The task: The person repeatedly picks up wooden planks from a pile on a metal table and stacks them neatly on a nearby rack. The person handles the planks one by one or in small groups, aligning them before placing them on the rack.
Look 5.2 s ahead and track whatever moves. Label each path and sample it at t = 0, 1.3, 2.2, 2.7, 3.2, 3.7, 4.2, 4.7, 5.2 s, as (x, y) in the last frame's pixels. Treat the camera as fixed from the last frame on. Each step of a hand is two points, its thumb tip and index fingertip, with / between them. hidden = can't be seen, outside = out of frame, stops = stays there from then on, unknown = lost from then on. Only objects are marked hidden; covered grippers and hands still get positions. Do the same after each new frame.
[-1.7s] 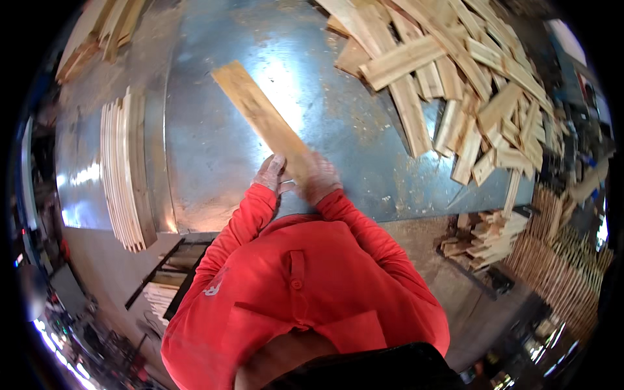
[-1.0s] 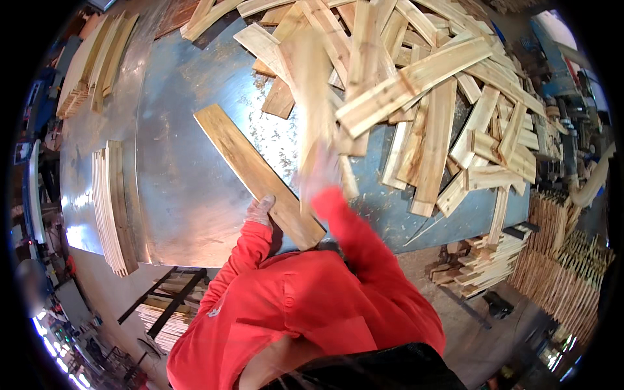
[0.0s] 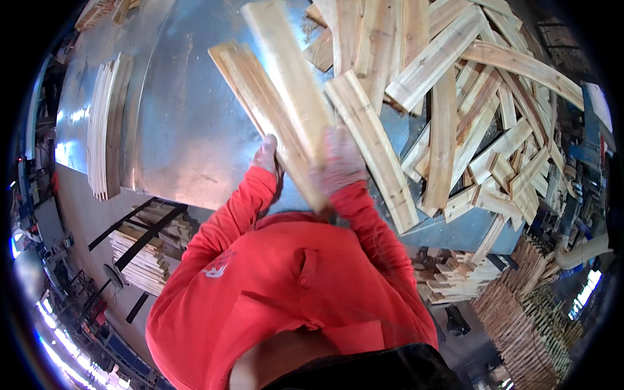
golden-brown wooden plank: (268, 125) (176, 117) (176, 132) (176, 132) (176, 132) (176, 132) (176, 132) (176, 132) (182, 117)
pale knotty wooden plank: hidden (302, 108) (270, 95) (266, 101) (269, 117) (253, 113) (213, 130) stops
wide tan wooden plank: hidden (508, 59) (444, 28) (351, 48) (352, 75) (375, 81) (279, 94) (277, 114) (207, 113)
left hand: (271, 137)/(281, 136) (179, 145)/(157, 142) (260, 170)/(261, 150) (260, 163)/(257, 152) (265, 157)/(259, 144) (249, 160)/(244, 146) (281, 135)/(276, 116) (249, 132)/(248, 111) (178, 157)/(165, 150)
right hand: (314, 163)/(330, 129) (297, 117)/(309, 100) (385, 18)/outside (332, 105)/(317, 93) (311, 131)/(352, 104) (360, 161)/(344, 114) (285, 179)/(309, 140) (292, 161)/(303, 136) (219, 168)/(219, 163)

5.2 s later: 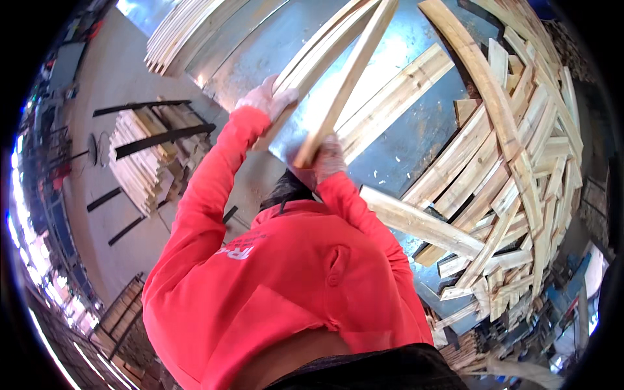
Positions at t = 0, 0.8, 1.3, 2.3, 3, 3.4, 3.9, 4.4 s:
golden-brown wooden plank: (317, 58) (280, 53) (317, 52) (222, 15) (219, 21) stops
pale knotty wooden plank: (392, 104) (392, 104) (392, 104) (392, 104) (386, 104) (390, 96) (313, 82) (322, 76)
wide tan wooden plank: (349, 78) (361, 97) (336, 50) hidden hidden hidden hidden hidden
left hand: (300, 96)/(278, 75) (250, 74)/(250, 70) (297, 108)/(283, 89) (209, 57)/(198, 25) (294, 105)/(265, 67) (255, 93)/(245, 82) (300, 54)/(297, 37) (324, 114)/(306, 95)
right hand: (322, 135)/(318, 127) (333, 138)/(335, 134) (297, 124)/(287, 124) (222, 37)/(256, 34) (370, 107)/(413, 117) (396, 95)/(406, 79) (310, 133)/(340, 96) (452, 37)/(475, 24)

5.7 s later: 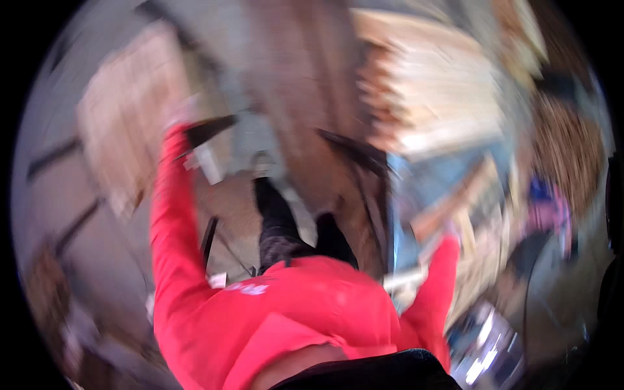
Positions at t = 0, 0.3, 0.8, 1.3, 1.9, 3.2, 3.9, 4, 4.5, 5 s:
pale knotty wooden plank: (453, 200) (453, 200) (457, 192) (460, 201) (480, 214) hidden hidden hidden hidden hidden
broad orange-tan wooden plank: (466, 229) (444, 211) (446, 234) (442, 202) (468, 222) (510, 165) hidden hidden hidden hidden
tan plank with dark knots: hidden (463, 230) (463, 230) (451, 207) (466, 222) (372, 161) stops
speckled knotty wooden plank: hidden hidden hidden hidden hidden (524, 201) (518, 158) (522, 171) (510, 182) (498, 182)
pair of reddish wooden planks: hidden hidden hidden hidden hidden hidden hidden (502, 204) (494, 179) (514, 219)
left hand: (184, 103)/(167, 97) (235, 120)/(203, 84) (414, 207)/(423, 182) (418, 225)/(415, 210) (466, 231)/(459, 212) (481, 187)/(475, 179) (517, 114)/(516, 101) (512, 139)/(507, 131) (479, 180)/(476, 168) (445, 193)/(445, 180)
right hand: (453, 212)/(459, 213) (445, 222)/(442, 217) (446, 240)/(443, 233) (451, 223)/(471, 207) (495, 222)/(500, 228) (476, 215)/(480, 208) (494, 166)/(500, 163) (505, 160)/(499, 155) (487, 183)/(500, 170) (549, 228)/(552, 213)

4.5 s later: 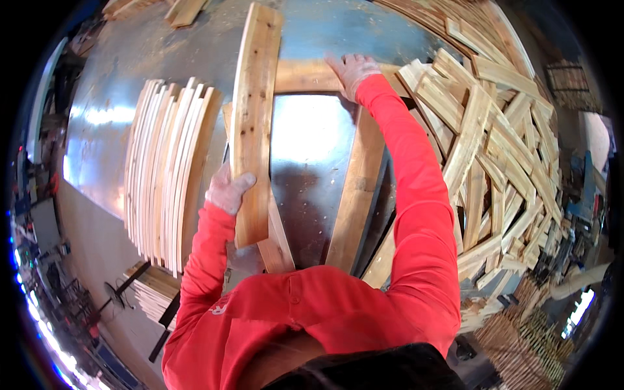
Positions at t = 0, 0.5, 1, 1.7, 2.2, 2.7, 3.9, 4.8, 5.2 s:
speckled knotty wooden plank: (253, 122) (257, 142) (269, 174) (255, 190) (251, 160) (205, 114) (287, 137) (278, 210) (280, 204)
pair of reddish wooden planks: (331, 77) (398, 81) (293, 174) (315, 175) hidden hidden hidden hidden hidden
light knotty wooden plank: hidden hidden hidden (341, 58) (290, 69) (376, 24) hidden hidden hidden
cream wooden plank: hidden hidden hidden hidden hidden hidden (409, 209) (409, 209) (390, 194)
left hand: (249, 176)/(247, 159) (263, 216)/(256, 201) (280, 221)/(264, 201) (274, 215)/(268, 206) (267, 233)/(266, 223) (241, 211)/(236, 196) (296, 175)/(292, 157) (283, 217)/(250, 199) (289, 222)/(251, 202)
right hand: (343, 85)/(332, 52) outside (302, 95)/(311, 99) (322, 172)/(324, 160) (302, 68)/(300, 36) (360, 11)/outside (302, 128)/(323, 119) (286, 228)/(298, 204) (369, 216)/(407, 194)

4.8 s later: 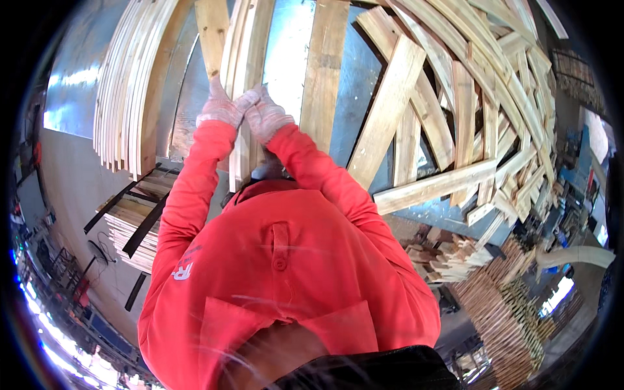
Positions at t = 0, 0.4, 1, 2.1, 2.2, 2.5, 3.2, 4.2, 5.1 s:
row of aligned wooden planks: (135, 78) (135, 78) (135, 78) (135, 78) (135, 78) (135, 78) (134, 91) (110, 94) (110, 94)
tan plank with dark knots: (215, 44) (215, 44) (215, 44) (215, 44) (215, 44) (215, 44) (215, 44) (184, 107) (117, 101)
brownish wooden plank: (324, 78) (324, 78) (324, 78) (324, 78) (324, 78) (324, 78) (324, 78) (324, 78) (215, 86)
speckled knotty wooden plank: (242, 83) (244, 70) (260, 48) (188, 135) (189, 131) (201, 101) (176, 90) (115, 113) hidden
cream wooden plank: (386, 112) (371, 73) (273, 27) hidden hidden hidden hidden hidden hidden
left hand: (248, 91)/(215, 80) (253, 94)/(215, 79) (254, 119)/(221, 84) (171, 194)/(157, 149) (162, 184)/(171, 137) (196, 137)/(206, 125) (100, 95)/(102, 102) (163, 127)/(173, 112) (135, 114)/(120, 103)
right hand: (251, 107)/(267, 87) (346, 95)/(389, 75) outside (209, 129)/(212, 100) (204, 125)/(197, 100) (193, 114)/(224, 67) (146, 119)/(176, 80) (191, 111)/(207, 101) (198, 148)/(187, 124)

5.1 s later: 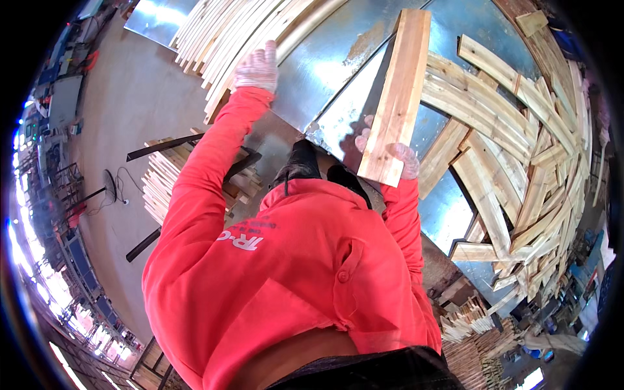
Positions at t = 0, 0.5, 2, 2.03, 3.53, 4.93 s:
brownish wooden plank: (398, 97) (317, 56) hidden hidden hidden hidden
pale streaked wooden plank: (473, 112) (473, 112) (465, 110) (461, 109) (462, 93) (407, 126)
yellowish wooden plank: (478, 93) (478, 93) (478, 93) (478, 93) (491, 109) (410, 138)
left hand: (280, 67)/(268, 45) (337, 108)/(323, 78) (268, 206)/(264, 193) (287, 207)/(284, 192) (442, 141)/(443, 137) (403, 143)/(395, 137)
right hand: (402, 148)/(377, 117) (324, 146)/(337, 101) (455, 129)/(469, 107) (460, 125)/(475, 105) (465, 107)/(467, 91) (501, 127)/(511, 115)

